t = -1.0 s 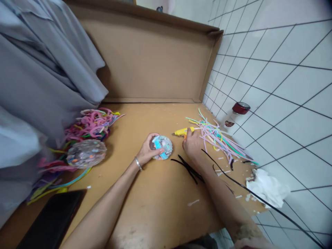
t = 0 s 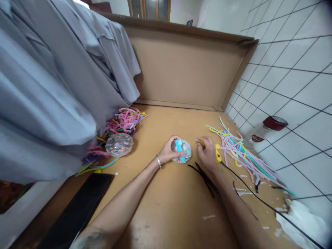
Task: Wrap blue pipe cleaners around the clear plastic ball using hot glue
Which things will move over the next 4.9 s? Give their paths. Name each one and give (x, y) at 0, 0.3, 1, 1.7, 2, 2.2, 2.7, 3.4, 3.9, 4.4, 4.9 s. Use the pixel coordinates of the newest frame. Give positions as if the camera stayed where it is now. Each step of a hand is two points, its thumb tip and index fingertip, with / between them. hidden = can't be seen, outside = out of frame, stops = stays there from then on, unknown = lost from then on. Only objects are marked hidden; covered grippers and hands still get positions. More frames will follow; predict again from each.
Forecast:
blue pipe cleaner: (180, 148) (181, 147) (183, 146) (184, 147) (184, 148) (184, 147) (186, 147) (186, 147) (186, 146) (188, 144) (189, 144)
left hand: (184, 155)/(180, 141) (185, 154)/(181, 141) (186, 154)/(185, 141) (187, 154)/(187, 141) stops
right hand: (200, 144)/(198, 139) (189, 142)/(185, 138) (190, 149)/(185, 143) (190, 150)/(186, 143) (188, 150)/(186, 145) (188, 150)/(187, 145) (189, 149)/(188, 147) (189, 147)/(188, 147) (189, 146)/(188, 147) stops

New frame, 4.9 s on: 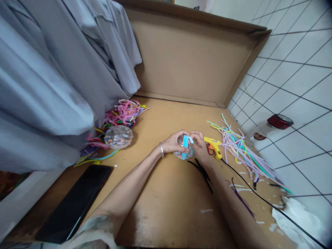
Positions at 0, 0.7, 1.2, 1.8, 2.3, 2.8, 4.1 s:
yellow hot glue gun: (214, 143) (214, 143) (214, 143) (211, 142) (215, 137) (217, 134) (214, 135)
blue pipe cleaner: (190, 140) (190, 137) (192, 139) (182, 139) stops
left hand: (189, 152)/(189, 138) (188, 150)/(188, 137) (188, 150)/(188, 137) (186, 146)/(184, 134) stops
right hand: (189, 140)/(190, 142) (194, 139)/(192, 139) (195, 140)/(192, 138) (208, 143)/(217, 148) (213, 140)/(220, 141) (214, 138)/(216, 142) (209, 139)/(215, 140)

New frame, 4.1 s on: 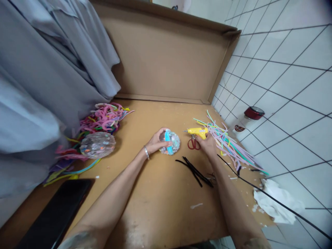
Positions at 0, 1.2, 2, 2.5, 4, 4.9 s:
yellow hot glue gun: (199, 131) (193, 124) (187, 126) stops
right hand: (196, 136)/(202, 136) (193, 130)/(198, 127) (190, 131)/(194, 127) (191, 131)/(195, 126) (191, 132)/(196, 130) (192, 131)/(195, 127)

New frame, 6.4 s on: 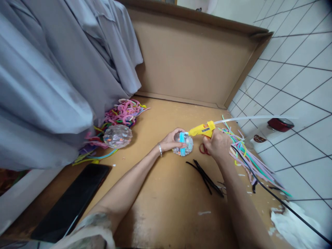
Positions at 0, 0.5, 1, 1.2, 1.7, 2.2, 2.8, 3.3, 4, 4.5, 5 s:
yellow hot glue gun: (203, 129) (203, 129) (204, 129) (203, 130) (203, 129) (203, 129) (213, 128) (208, 137) (213, 140) (215, 146) (215, 146)
right hand: (207, 136)/(210, 134) (207, 136)/(210, 134) (208, 135)/(211, 131) (208, 136)/(210, 134) (208, 136)/(210, 134) (208, 136)/(210, 133) (208, 132)/(214, 133) (208, 141)/(210, 143) (202, 144)/(205, 144) (201, 150)/(201, 150) (189, 136)/(185, 129)

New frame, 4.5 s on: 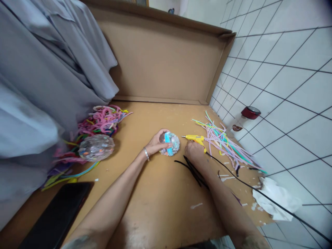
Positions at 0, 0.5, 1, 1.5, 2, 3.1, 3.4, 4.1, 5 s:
blue pipe cleaner: (168, 140) (171, 137) (181, 135) (183, 139) (183, 142) stops
right hand: (188, 146)/(189, 146) (173, 135)/(169, 129) (176, 133)/(172, 134) (175, 138)/(172, 138) (176, 140)/(173, 140) stops

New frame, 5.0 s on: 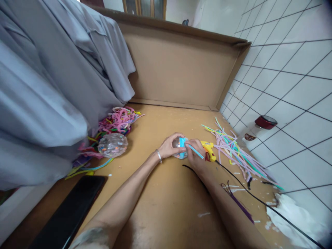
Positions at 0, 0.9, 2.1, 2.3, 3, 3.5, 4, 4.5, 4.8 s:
blue pipe cleaner: (193, 149) (193, 151) (186, 151) (186, 152) (179, 147) (174, 144) (172, 143) (172, 144) (173, 145)
left hand: (185, 150)/(184, 138) (186, 150)/(185, 141) (184, 157)/(184, 140) (184, 158)/(184, 141) (184, 156)/(180, 140) (178, 149)/(174, 136) (176, 146)/(172, 135) (177, 148)/(172, 137) (179, 151)/(173, 137)
right hand: (188, 145)/(184, 144) (187, 146)/(183, 145) (187, 148)/(183, 141) (190, 145)/(186, 139) (194, 143)/(190, 140) (187, 149)/(184, 146) (184, 150)/(183, 145) (185, 150)/(183, 148) (188, 148)/(186, 146)

